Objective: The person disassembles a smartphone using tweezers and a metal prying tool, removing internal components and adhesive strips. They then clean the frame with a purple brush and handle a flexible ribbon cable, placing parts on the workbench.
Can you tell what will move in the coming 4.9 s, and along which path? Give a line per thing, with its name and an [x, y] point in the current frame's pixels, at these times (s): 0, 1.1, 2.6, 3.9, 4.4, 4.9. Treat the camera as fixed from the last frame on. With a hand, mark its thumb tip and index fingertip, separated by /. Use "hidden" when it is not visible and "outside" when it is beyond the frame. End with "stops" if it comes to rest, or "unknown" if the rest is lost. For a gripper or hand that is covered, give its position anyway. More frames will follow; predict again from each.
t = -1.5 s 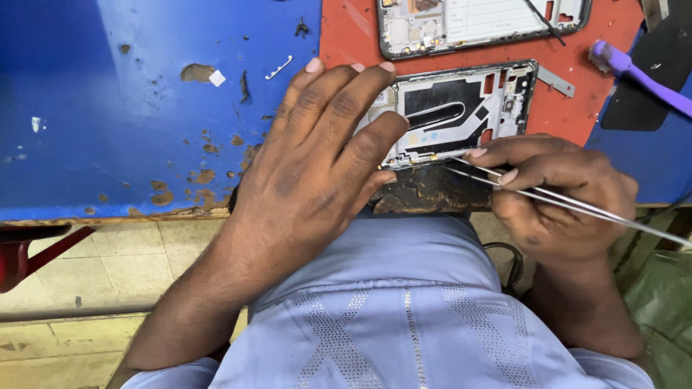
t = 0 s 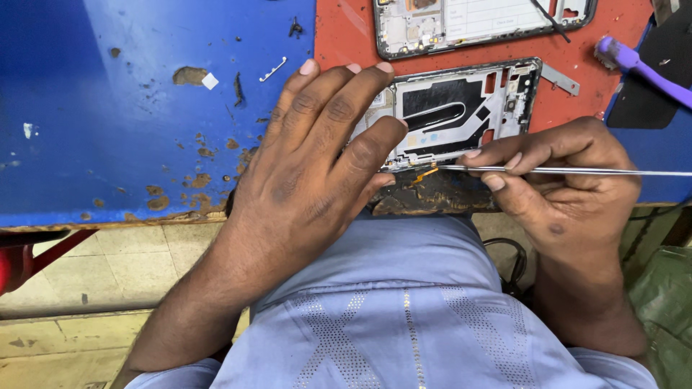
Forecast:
phone midframe with black graphite pattern: [438, 116] [435, 125] [425, 126] [410, 131] [430, 114] [474, 78]
metal tweezers: [568, 171] [479, 257] [494, 276] [464, 204] [653, 216] [642, 94]
small orange flex ribbon cable: [426, 173] [434, 153] [428, 175] [418, 181] [425, 167] [425, 167]
left hand: [390, 186]/[396, 124] [405, 182]/[377, 109] [399, 196]/[382, 119] [400, 194]/[389, 128] [399, 184]/[379, 116] [433, 218]/[384, 116]
right hand: [494, 170]/[527, 156] [446, 164]/[440, 160] [441, 195]/[440, 197] [427, 170]/[450, 160] [532, 145]/[551, 135] [507, 99]/[572, 67]

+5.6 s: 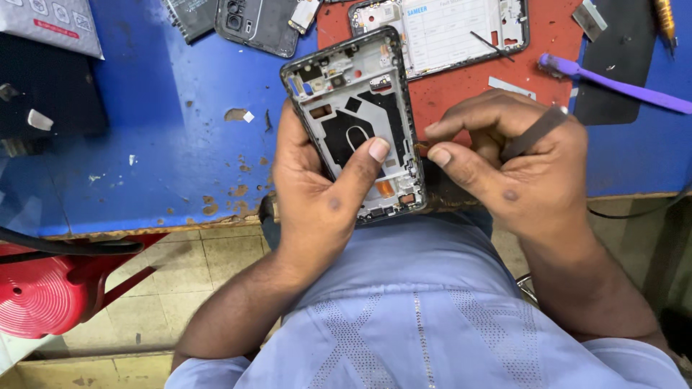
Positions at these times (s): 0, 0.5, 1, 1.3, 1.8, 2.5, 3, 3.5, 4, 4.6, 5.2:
phone midframe with black graphite pattern: [355, 128] [347, 141] [344, 153] [344, 161] [349, 173] [346, 181] [342, 181] [333, 170] [333, 177] [337, 166] [336, 167]
metal tweezers: [524, 140] [493, 210] [468, 231] [471, 227] [455, 237] [466, 197] [488, 176] [496, 187] [491, 198] [508, 164] [524, 199]
small orange flex ribbon cable: [419, 149] [412, 160] [412, 156] [414, 157] [414, 156] [411, 161] [410, 153] [403, 160] [405, 165] [414, 174] [419, 175]
left hand: [378, 143]/[345, 104] [372, 157]/[329, 121] [371, 170]/[324, 148] [372, 176]/[322, 148] [377, 180]/[324, 165] [379, 183]/[327, 174] [375, 179]/[325, 172] [360, 180]/[315, 154] [365, 185]/[315, 160] [360, 176]/[321, 142] [361, 180]/[319, 143]
right hand: [436, 144]/[440, 133] [418, 164]/[429, 149] [406, 160]/[428, 149] [412, 161]/[438, 153] [406, 162]/[432, 162] [413, 162]/[435, 156] [413, 162]/[431, 153] [408, 168]/[424, 154] [402, 173]/[428, 161] [426, 183]/[426, 157] [427, 180]/[444, 165]

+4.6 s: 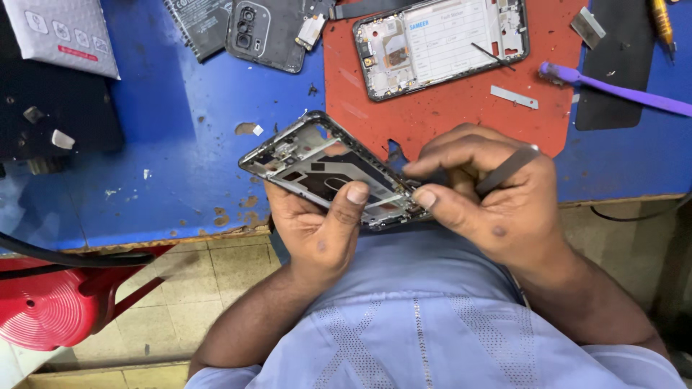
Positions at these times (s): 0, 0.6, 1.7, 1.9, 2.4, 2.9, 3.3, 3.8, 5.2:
phone midframe with black graphite pattern: [335, 178] [334, 180] [392, 187] [406, 197] [431, 134] [418, 127] [419, 120] [418, 118] [405, 109]
metal tweezers: [500, 175] [515, 210] [533, 159] [532, 148] [615, 153] [530, 168] [496, 145] [498, 147] [512, 192]
small orange flex ribbon cable: [408, 186] [412, 188] [379, 142] [379, 142] [379, 142] [379, 142] [379, 142] [382, 151] [381, 159]
left hand: [357, 188]/[320, 156] [359, 192]/[318, 157] [316, 180]/[301, 127] [369, 219]/[376, 184] [398, 169]/[409, 152] [392, 170]/[407, 132] [392, 173]/[401, 127] [395, 176]/[396, 125] [400, 183]/[391, 122]
right hand: [420, 194]/[420, 169] [422, 191]/[437, 177] [467, 185]/[454, 161] [476, 184]/[458, 168] outside/[591, 144] [612, 122]/[494, 167] [478, 151]/[482, 142] [473, 149]/[481, 143] [466, 174]/[497, 163]

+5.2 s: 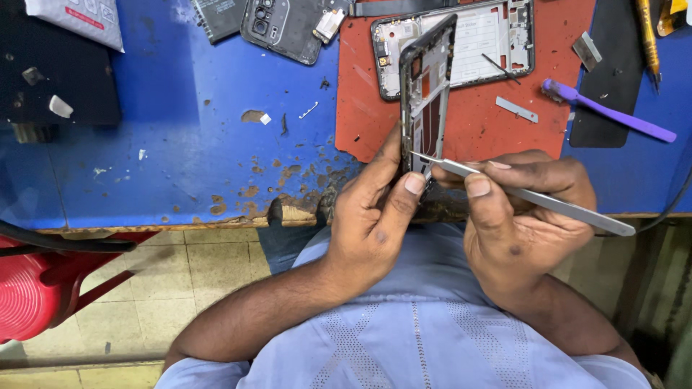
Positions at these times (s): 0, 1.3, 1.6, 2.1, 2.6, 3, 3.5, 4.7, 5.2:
phone midframe with black graphite pattern: [428, 108] [419, 123] [430, 126] [443, 134] [453, 136] [454, 139] [454, 148] [458, 154] [420, 132]
metal tweezers: [524, 193] [565, 209] [500, 141] [526, 124] [542, 121] [545, 123] [550, 123] [549, 126] [464, 179]
small orange flex ribbon cable: [409, 151] [380, 140] [385, 139] [389, 140] [404, 153] [407, 161] [407, 173] [416, 181] [416, 164]
left hand: [417, 179]/[411, 120] [375, 152]/[407, 134] [380, 154]/[412, 136] [383, 155]/[406, 144] [378, 163]/[401, 154] [391, 165]/[398, 161] [390, 180]/[398, 178] [411, 188]/[408, 185] [408, 166]/[407, 168]
right hand: [482, 175]/[512, 166] [498, 183]/[499, 171] [462, 147]/[473, 107] [465, 151]/[467, 100] [481, 149]/[480, 104] [481, 154]/[481, 111] [488, 158]/[480, 116] [488, 159]/[479, 119] [431, 178]/[441, 144]

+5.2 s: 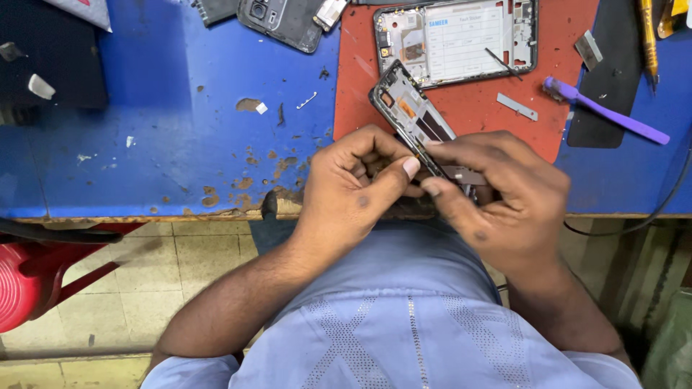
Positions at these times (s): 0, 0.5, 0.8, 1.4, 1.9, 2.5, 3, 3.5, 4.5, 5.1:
phone midframe with black graphite pattern: [424, 130] [421, 130] [423, 128] [479, 127] [475, 139] [503, 142] stops
phone frame with white paper label: [456, 43] [456, 43] [456, 43] [456, 43] [456, 43] [456, 43] [481, 28] [483, 26] outside [485, 42]
metal tweezers: [467, 178] [460, 191] [463, 185] [495, 205] [492, 205] [533, 139] [653, 129] [647, 131] [655, 148] [624, 79]
small orange flex ribbon cable: [418, 162] [418, 164] [420, 169] [367, 141] [385, 150] [446, 157] [533, 178] [553, 171] [552, 144] [501, 119]
left hand: [410, 165]/[409, 166] [411, 170]/[407, 172] [412, 172]/[407, 176] [353, 150]/[363, 143] [373, 159]/[379, 158] [442, 167]/[438, 146] [443, 70]/[449, 2] [439, 75]/outside [448, 9]/outside [455, 60]/[451, 8]
right hand: [433, 176]/[445, 142] [426, 177]/[438, 152] [425, 173]/[437, 147] [471, 170]/[485, 157] [471, 178]/[477, 161] [459, 161]/[465, 152] [567, 148]/[569, 143] [568, 150]/[565, 144] [567, 147]/[571, 139] [518, 123]/[547, 96]

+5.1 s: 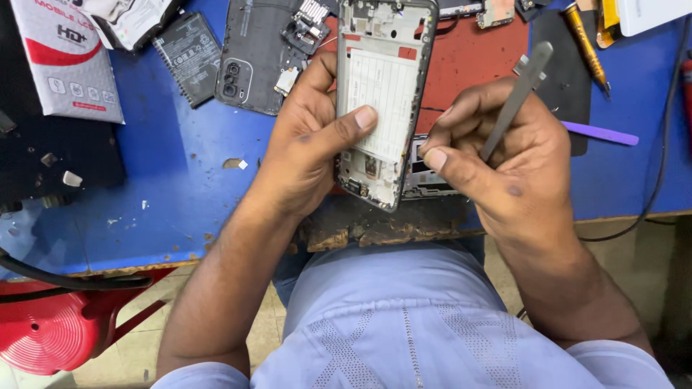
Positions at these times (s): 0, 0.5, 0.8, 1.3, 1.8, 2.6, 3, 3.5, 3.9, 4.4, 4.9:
metal tweezers: [512, 106] [505, 92] [507, 89] [507, 87] [511, 90] [507, 85] [511, 87] [511, 87] [508, 86] [507, 82] [500, 79]
small orange flex ribbon cable: [423, 151] [418, 139] [417, 140] [419, 137] [420, 133] [419, 132] [417, 135] [415, 136] stops
left hand: [371, 112]/[366, 72] [374, 113]/[359, 79] [374, 115]/[359, 78] [378, 114]/[361, 80] [377, 109]/[353, 83] [377, 112]/[356, 83] [377, 112]/[356, 82] [375, 112]/[352, 84] [375, 113]/[354, 82] [375, 113]/[354, 85] [380, 116]/[359, 85]
right hand: [438, 152]/[456, 128] [432, 137]/[468, 106] [433, 137]/[469, 107] [434, 131]/[471, 98] [432, 126]/[478, 94] [431, 127]/[472, 103] [430, 127]/[477, 97] [433, 127]/[478, 96] [432, 129]/[470, 106] [432, 130]/[464, 108] [435, 133]/[463, 109]

